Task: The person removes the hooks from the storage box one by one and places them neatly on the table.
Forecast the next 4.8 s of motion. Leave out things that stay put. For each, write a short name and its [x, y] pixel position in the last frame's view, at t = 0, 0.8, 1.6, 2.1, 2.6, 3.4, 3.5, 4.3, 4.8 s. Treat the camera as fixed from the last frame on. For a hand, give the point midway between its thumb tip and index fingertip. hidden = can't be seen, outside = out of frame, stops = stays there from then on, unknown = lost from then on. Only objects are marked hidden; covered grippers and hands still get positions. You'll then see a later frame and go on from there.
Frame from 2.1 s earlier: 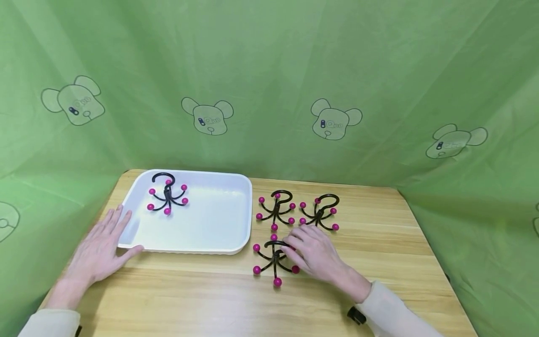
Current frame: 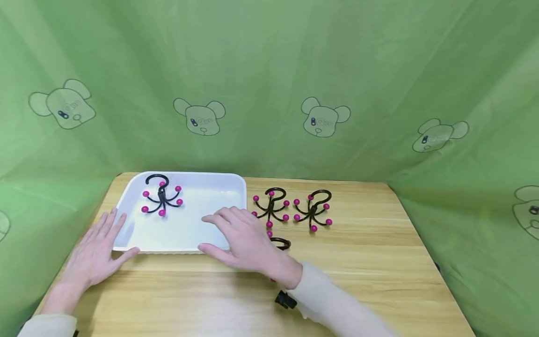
black multi-prong hook with pink ball tips: [162, 196] [162, 196] [162, 196] [162, 196] [162, 196] [169, 199] [168, 200] [175, 201] [177, 200]
right hand: [216, 232] [178, 214] [170, 185] [173, 180] [170, 179] [175, 184] [176, 185] [182, 182] [186, 181]

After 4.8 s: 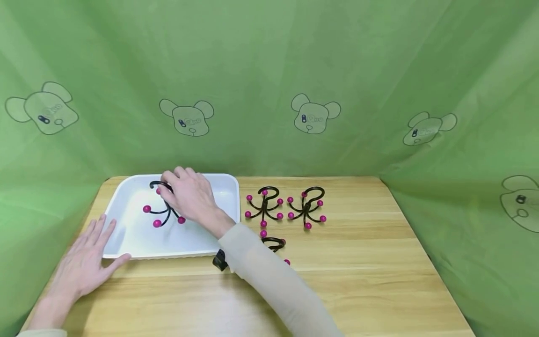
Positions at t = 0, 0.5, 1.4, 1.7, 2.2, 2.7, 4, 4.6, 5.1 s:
black multi-prong hook with pink ball tips: [168, 203] [174, 205] [186, 220] [198, 222] [227, 226] [258, 224] [308, 222] [316, 234] [312, 249]
right hand: [176, 183] [184, 185] [197, 194] [212, 196] [245, 199] [275, 200] [333, 201] [340, 217] [335, 231]

